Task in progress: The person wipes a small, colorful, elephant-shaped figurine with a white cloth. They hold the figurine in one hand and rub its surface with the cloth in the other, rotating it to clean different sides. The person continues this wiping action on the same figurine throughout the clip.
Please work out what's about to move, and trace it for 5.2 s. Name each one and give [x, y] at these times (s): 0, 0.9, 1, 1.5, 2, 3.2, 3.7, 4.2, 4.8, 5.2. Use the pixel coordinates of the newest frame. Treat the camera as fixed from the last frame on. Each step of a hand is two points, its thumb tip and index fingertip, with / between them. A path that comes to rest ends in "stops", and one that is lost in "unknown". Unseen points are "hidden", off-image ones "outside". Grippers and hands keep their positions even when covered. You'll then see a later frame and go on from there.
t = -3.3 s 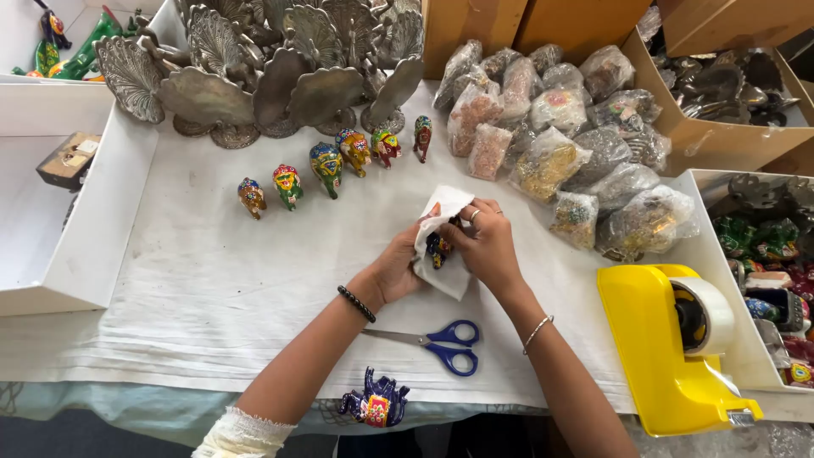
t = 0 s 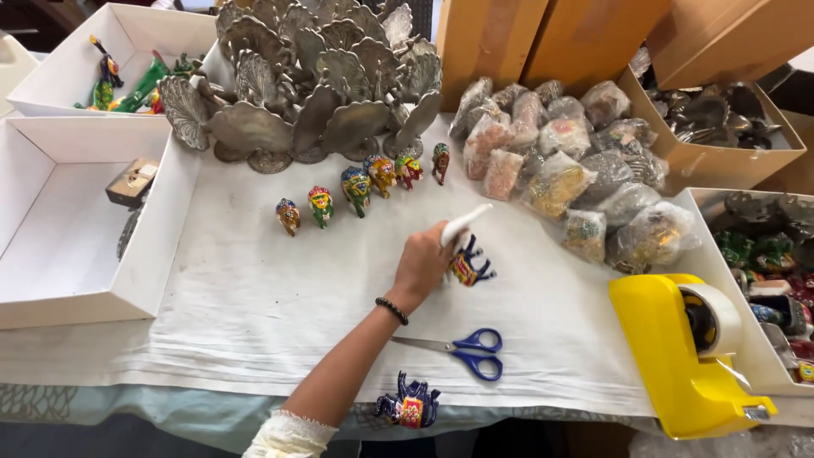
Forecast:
dark blue painted elephant figurine: [467, 267] [450, 250] [452, 249] [459, 244] [450, 247] [461, 248] [472, 232] [472, 242] [472, 254] [445, 254]
white wiping cloth: [463, 223] [441, 210] [443, 208] [446, 226] [435, 213] [426, 220] [448, 236] [448, 245] [455, 244] [430, 227]
left hand: [463, 234]/[457, 232] [436, 215]/[433, 212] [437, 215]/[433, 213] [465, 238]/[456, 224] [432, 213]/[424, 247] [419, 212]/[435, 236] [446, 225]/[437, 198] [447, 225]/[450, 232] [459, 246]/[458, 229] [435, 232]/[429, 237]
right hand: outside/[565, 437] [467, 233]/[463, 222] [465, 236]/[457, 241] [471, 236]/[460, 230] [468, 239]/[468, 251] [479, 236]/[478, 256] [480, 228]/[475, 246] [468, 244]/[464, 254] [485, 228]/[472, 241] [461, 246]/[467, 269]

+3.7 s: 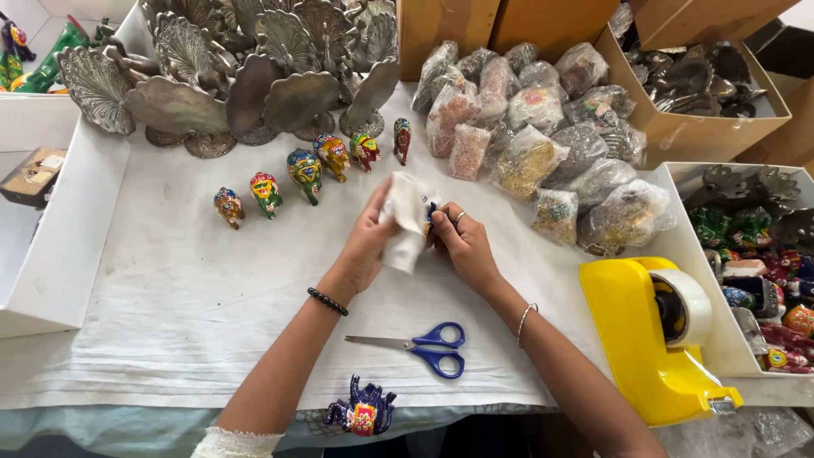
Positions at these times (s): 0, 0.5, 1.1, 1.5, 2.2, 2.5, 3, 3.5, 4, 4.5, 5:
dark blue painted elephant figurine: [431, 216] [431, 227] [431, 240] [401, 241] [396, 242] [401, 235] [403, 235] [426, 221] [415, 234] [403, 247] [405, 248]
white wiping cloth: [406, 221] [406, 231] [414, 229] [387, 211] [388, 207] [389, 205] [389, 205] [398, 215] [406, 212] [394, 217] [396, 217]
left hand: [401, 210]/[395, 179] [403, 210]/[409, 216] [418, 231]/[417, 213] [392, 216]/[386, 222] [383, 199]/[386, 209] [382, 196]/[378, 212] [380, 197]/[382, 197] [406, 218]/[404, 201] [404, 217]/[388, 184] [402, 215]/[404, 203] [409, 212]/[415, 194]
right hand: [439, 213]/[434, 232] [426, 230]/[422, 240] [445, 212]/[431, 226] [417, 233]/[426, 256] [402, 251]/[403, 248] [408, 252]/[410, 250] [397, 257]/[408, 255] [456, 199]/[453, 232] [405, 255]/[405, 253] [407, 251]/[412, 270] [397, 266]/[412, 268]

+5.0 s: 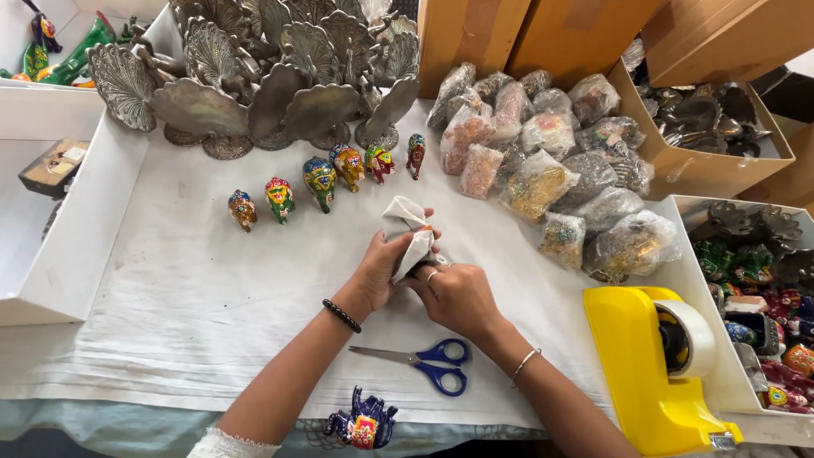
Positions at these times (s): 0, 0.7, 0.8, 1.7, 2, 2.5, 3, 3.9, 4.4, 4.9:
dark blue painted elephant figurine: [417, 266] [406, 265] [405, 267] [421, 274] [422, 276] [413, 276] [404, 276] [405, 276] [413, 269] hidden
white wiping cloth: [410, 234] [400, 232] [406, 231] [419, 246] [422, 247] [419, 234] [405, 242] [407, 239] [411, 234] [419, 230]
left hand: [423, 230]/[430, 212] [398, 232]/[422, 219] [398, 230]/[428, 244] [408, 249]/[429, 240] [412, 255]/[434, 244] [425, 249]/[432, 242] [418, 242]/[430, 243] [416, 237]/[428, 244] [423, 238]/[435, 239] [410, 217]/[408, 215]
right hand: [408, 284]/[423, 286] [413, 271]/[417, 295] [411, 277]/[422, 301] [402, 298]/[403, 295] [400, 300]/[402, 293] [408, 289]/[411, 289] [399, 298]/[407, 298] [400, 297]/[411, 297] [402, 294]/[411, 293] [407, 285]/[414, 289]

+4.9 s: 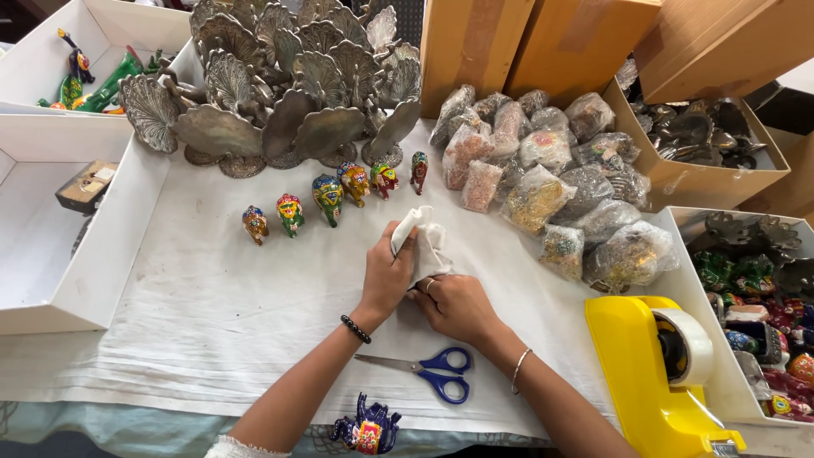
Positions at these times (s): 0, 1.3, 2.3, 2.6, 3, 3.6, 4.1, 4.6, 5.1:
dark blue painted elephant figurine: hidden [432, 253] [412, 269] [412, 279] [413, 276] [411, 257] [404, 268] [426, 255] [401, 265]
white wiping cloth: [424, 242] [412, 245] [401, 236] [412, 230] [407, 233] [381, 239] [386, 241] [398, 250] [412, 252]
left hand: [415, 229]/[413, 228] [411, 231]/[424, 230] [402, 232]/[413, 228] [422, 240]/[441, 243] [412, 226]/[426, 236] [380, 225]/[427, 218] [386, 228]/[418, 215] [403, 237]/[435, 223] [390, 232]/[435, 224]
right hand: [413, 295]/[420, 299] [453, 250]/[463, 281] [420, 288]/[431, 296] [416, 294]/[429, 294] [412, 294]/[424, 293] [419, 286]/[423, 269] [416, 291]/[422, 290] [421, 285]/[431, 275] [429, 278]/[428, 264]

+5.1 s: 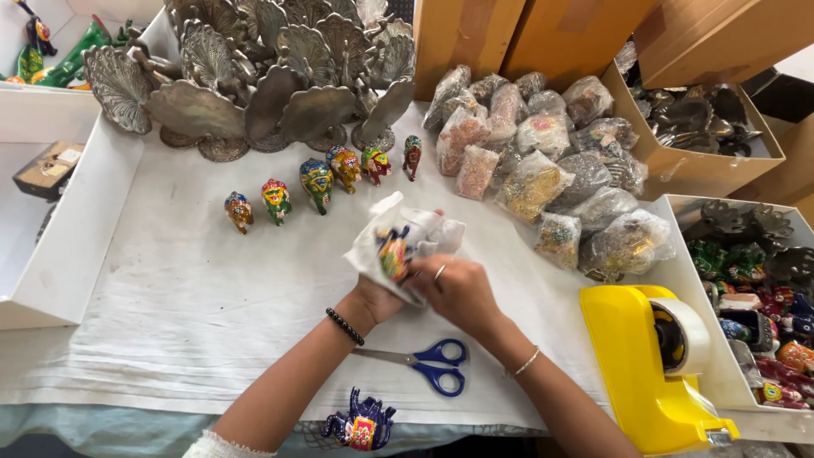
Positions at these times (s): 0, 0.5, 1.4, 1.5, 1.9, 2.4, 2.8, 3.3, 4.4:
dark blue painted elephant figurine: [393, 256] [398, 259] [403, 260] [392, 275] [396, 274] [403, 261] [396, 267] [420, 247] [408, 269]
white wiping cloth: [404, 242] [386, 233] [391, 234] [390, 230] [392, 232] [392, 232] [394, 228] [406, 236] [412, 232]
left hand: [382, 222]/[428, 213] [365, 218]/[413, 205] [374, 215]/[418, 206] [378, 218]/[427, 208] [379, 220]/[430, 210] [379, 222]/[422, 213] stops
right hand: [423, 269]/[421, 255] [417, 280]/[413, 270] [412, 282]/[416, 274] [401, 307]/[414, 300] [403, 308]/[417, 297] [407, 289]/[423, 282] [406, 295]/[417, 284] [420, 280]/[433, 273] [406, 298]/[425, 293]

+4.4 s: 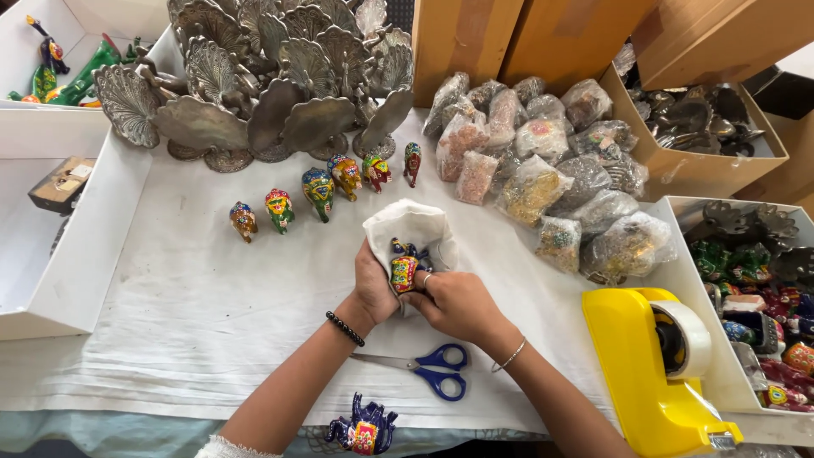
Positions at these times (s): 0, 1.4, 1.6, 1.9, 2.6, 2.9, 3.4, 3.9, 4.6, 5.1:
dark blue painted elephant figurine: [404, 271] [408, 272] [409, 268] [407, 275] [417, 266] [420, 269] [416, 261] [404, 272] [427, 248] [385, 284]
white wiping cloth: [408, 234] [421, 240] [423, 238] [423, 235] [428, 278] [430, 285] [425, 286] [417, 238] [423, 254] [384, 254]
left hand: [378, 225]/[414, 218] [381, 222]/[424, 223] [384, 224]/[425, 220] [388, 226]/[428, 225] [407, 234]/[438, 240] [417, 242]/[444, 256] [406, 238]/[434, 245] [389, 230]/[421, 226] [378, 220]/[422, 209] [384, 224]/[419, 204]
right hand: [403, 300]/[422, 295] [409, 291]/[434, 299] [399, 295]/[429, 297] [407, 294]/[428, 271] [425, 260]/[440, 258] [428, 265]/[448, 259] [423, 263]/[444, 237] [408, 286]/[410, 257] [418, 268]/[429, 238] [395, 316]/[388, 290]

